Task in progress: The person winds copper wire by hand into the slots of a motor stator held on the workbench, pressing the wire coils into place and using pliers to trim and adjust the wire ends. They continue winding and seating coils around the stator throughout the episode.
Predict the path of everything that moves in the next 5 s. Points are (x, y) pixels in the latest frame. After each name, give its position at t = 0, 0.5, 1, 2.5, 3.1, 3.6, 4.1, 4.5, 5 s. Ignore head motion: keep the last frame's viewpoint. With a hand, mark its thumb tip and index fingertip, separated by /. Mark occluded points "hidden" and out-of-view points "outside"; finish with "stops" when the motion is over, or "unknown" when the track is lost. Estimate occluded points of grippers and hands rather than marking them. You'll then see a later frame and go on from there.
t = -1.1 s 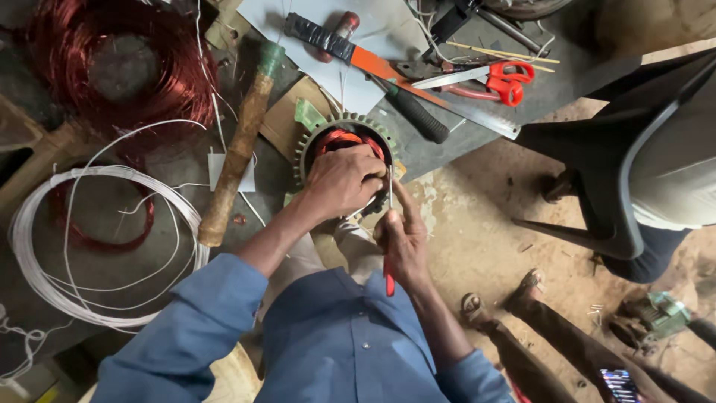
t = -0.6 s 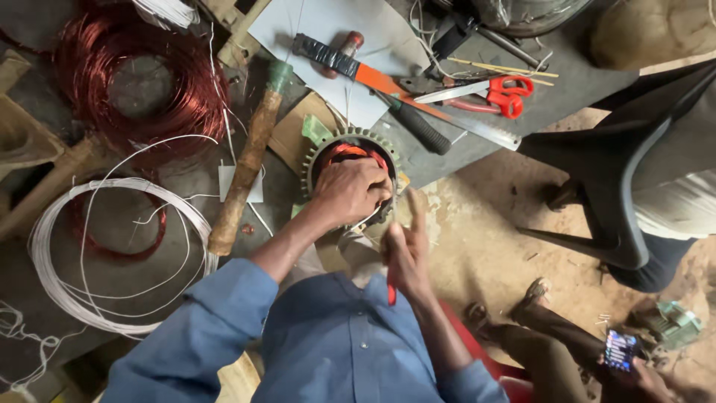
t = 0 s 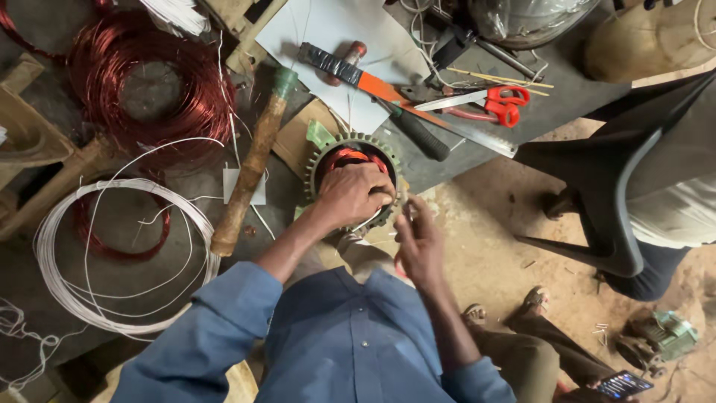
red-handled scissors: (403, 238) (433, 233) (426, 201) (490, 169) (451, 246) (397, 270) (402, 252) (426, 230) (437, 189)
right hand: (399, 218)/(406, 196) (420, 206)/(416, 206) (407, 208)/(419, 205) (434, 209)/(429, 194) (420, 232)/(421, 204) (405, 236)/(414, 209) (393, 218)/(410, 195) (402, 210)/(413, 197) (396, 202)/(411, 192)

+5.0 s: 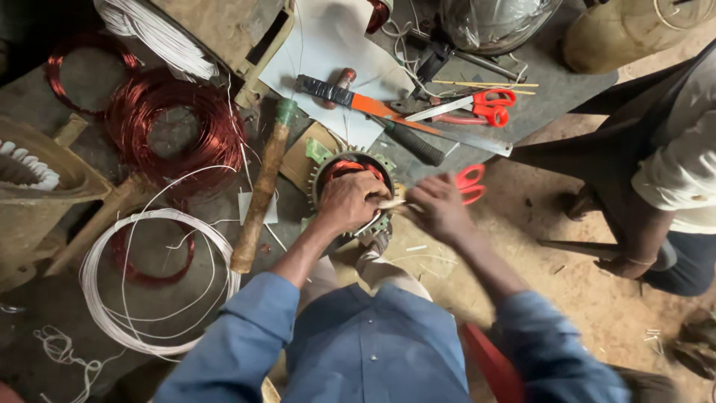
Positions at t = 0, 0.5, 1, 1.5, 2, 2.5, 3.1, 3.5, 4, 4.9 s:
red-handled scissors: (436, 194) (481, 188) (429, 230) (418, 251) (445, 210) (453, 224) (439, 249) (440, 252) (452, 205) (451, 140)
right hand: (398, 210)/(412, 199) (432, 212)/(440, 193) (405, 207)/(405, 205) (393, 228)/(393, 225) (409, 196)/(417, 192) (425, 191)/(426, 193) (435, 215)/(432, 195) (433, 211)/(429, 197) (420, 202)/(430, 195) (417, 197)/(419, 188)

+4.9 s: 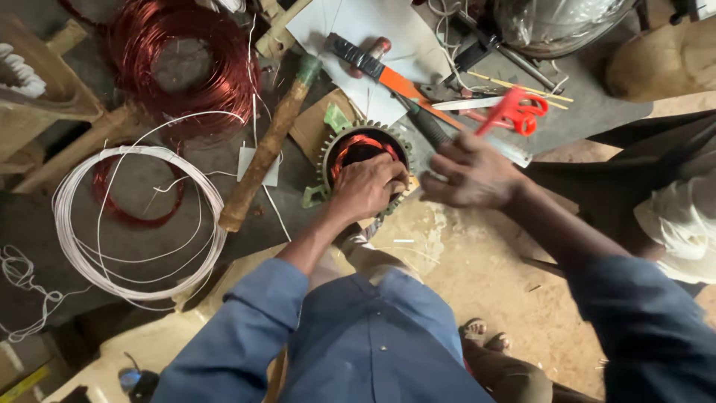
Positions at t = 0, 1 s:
red-handled scissors: (479, 137) (411, 242)
right hand: (429, 188)/(434, 180) (404, 216)/(410, 187)

